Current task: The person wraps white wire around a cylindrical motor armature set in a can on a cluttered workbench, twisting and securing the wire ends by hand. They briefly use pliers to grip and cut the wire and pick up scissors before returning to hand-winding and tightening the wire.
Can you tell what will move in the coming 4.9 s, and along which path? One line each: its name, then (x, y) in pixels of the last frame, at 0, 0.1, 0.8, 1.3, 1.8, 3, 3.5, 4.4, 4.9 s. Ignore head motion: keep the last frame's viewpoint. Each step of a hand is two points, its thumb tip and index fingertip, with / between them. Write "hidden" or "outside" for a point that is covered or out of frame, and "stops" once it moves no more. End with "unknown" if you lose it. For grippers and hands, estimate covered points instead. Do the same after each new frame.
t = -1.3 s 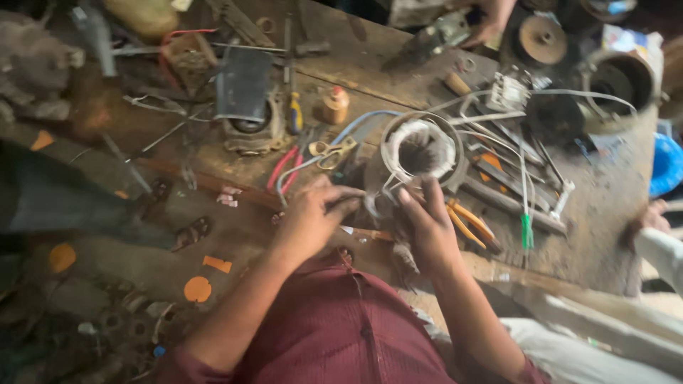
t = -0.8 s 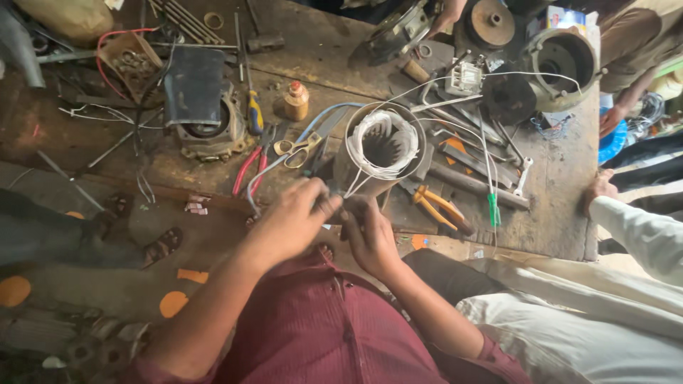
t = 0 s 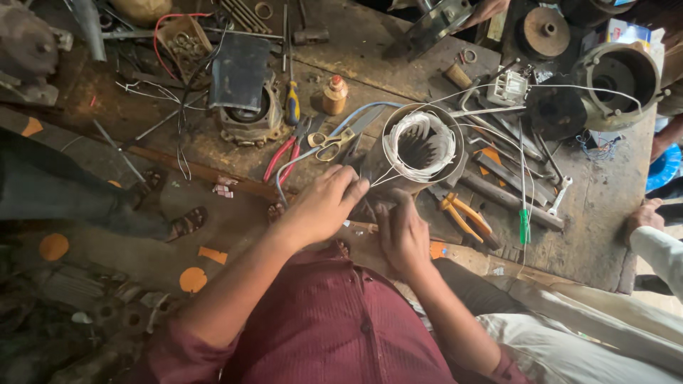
small roll of electrical tape: (364, 174) (367, 171) hidden hidden (378, 211) (471, 185) stops
blue-grey power cable: (279, 179) (278, 178) (279, 178) (280, 180) (280, 179) (297, 209) (297, 209) (308, 214) (318, 231)
left hand: (365, 184)/(351, 185) (363, 186)/(349, 186) (365, 196)/(353, 190) (381, 189)/(367, 184) (374, 189)/(373, 182) (319, 161)/(311, 157) (380, 170)/(397, 152) (411, 212)/(420, 214) (407, 209)/(419, 206)
right hand: (381, 209)/(389, 193) (384, 208)/(393, 190) (389, 194)/(391, 180) (381, 204)/(380, 194) (383, 207)/(374, 193) (438, 217)/(443, 208) (361, 254)/(363, 233) (324, 288)/(360, 273) (354, 301)/(367, 293)

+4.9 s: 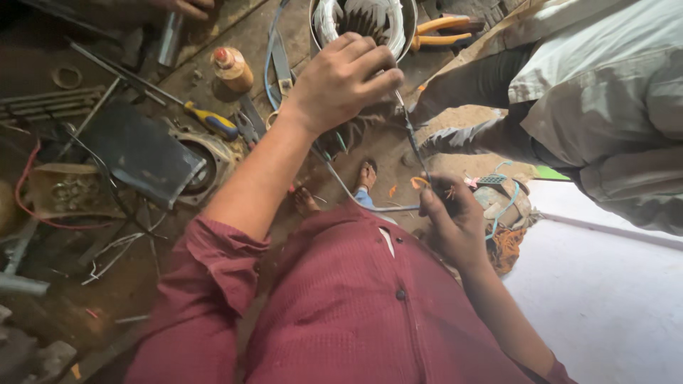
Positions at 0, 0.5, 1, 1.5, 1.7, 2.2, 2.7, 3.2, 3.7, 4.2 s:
blue-grey power cable: (346, 190) (348, 190) (332, 159) (341, 182) (338, 189) (337, 190) (331, 180) (338, 183) (342, 180) (347, 183)
left hand: (385, 89)/(394, 75) (392, 92)/(398, 77) (419, 174)/(413, 164) (427, 201)/(426, 191) (430, 202)/(415, 205) (427, 205)/(405, 204) (431, 177)/(417, 171) outside outside outside
right hand: (425, 197)/(425, 181) (437, 188)/(436, 181) (429, 202)/(430, 193) (440, 204)/(441, 199) (457, 193)/(454, 192) (455, 218)/(450, 195) (426, 204)/(419, 179) (421, 197)/(411, 195) (419, 189)/(410, 187) (434, 185)/(423, 177)

